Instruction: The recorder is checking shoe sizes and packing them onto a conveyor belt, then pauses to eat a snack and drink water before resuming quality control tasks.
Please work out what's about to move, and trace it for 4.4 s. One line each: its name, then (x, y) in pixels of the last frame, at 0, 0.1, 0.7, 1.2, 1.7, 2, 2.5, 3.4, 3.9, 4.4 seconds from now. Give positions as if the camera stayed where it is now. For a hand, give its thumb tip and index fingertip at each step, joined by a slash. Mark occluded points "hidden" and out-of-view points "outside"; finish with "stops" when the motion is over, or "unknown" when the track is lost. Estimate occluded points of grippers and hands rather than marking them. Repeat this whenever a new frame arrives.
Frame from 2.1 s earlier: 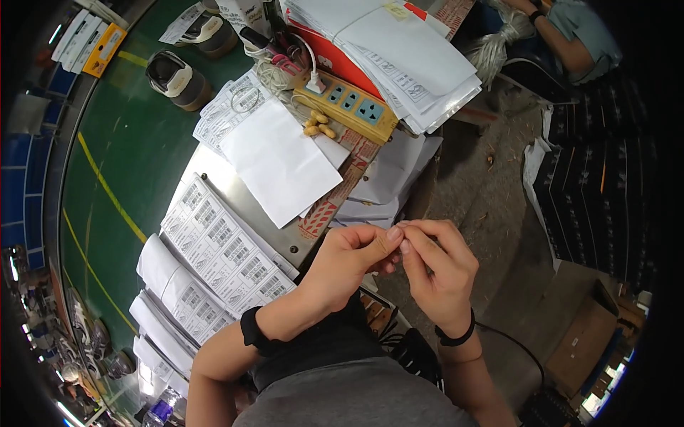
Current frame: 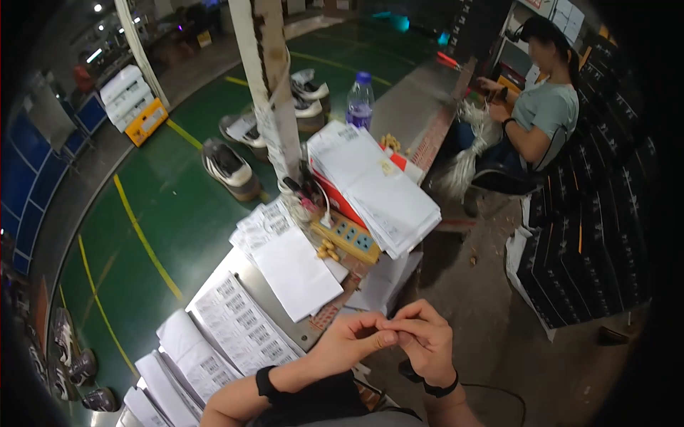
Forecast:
small peanut: hidden hidden (389, 354) (370, 375) (374, 309) (382, 304) (385, 305) (380, 316) (399, 328) hidden
left hand: (391, 329)/(393, 331) (398, 326)/(395, 333) (394, 361)/(391, 360) (381, 386)/(380, 373) (373, 301)/(383, 312) (378, 299)/(387, 312) (382, 302)/(386, 313) (377, 313)/(377, 319) (368, 299)/(367, 308) (380, 323)/(374, 335)
right hand: (390, 335)/(386, 321) (396, 327)/(391, 318) (396, 355)/(389, 347) (381, 379)/(375, 369) (383, 307)/(382, 300) (391, 305)/(385, 299) (387, 309)/(388, 304) (382, 320)/(383, 311) (401, 338)/(398, 334) outside

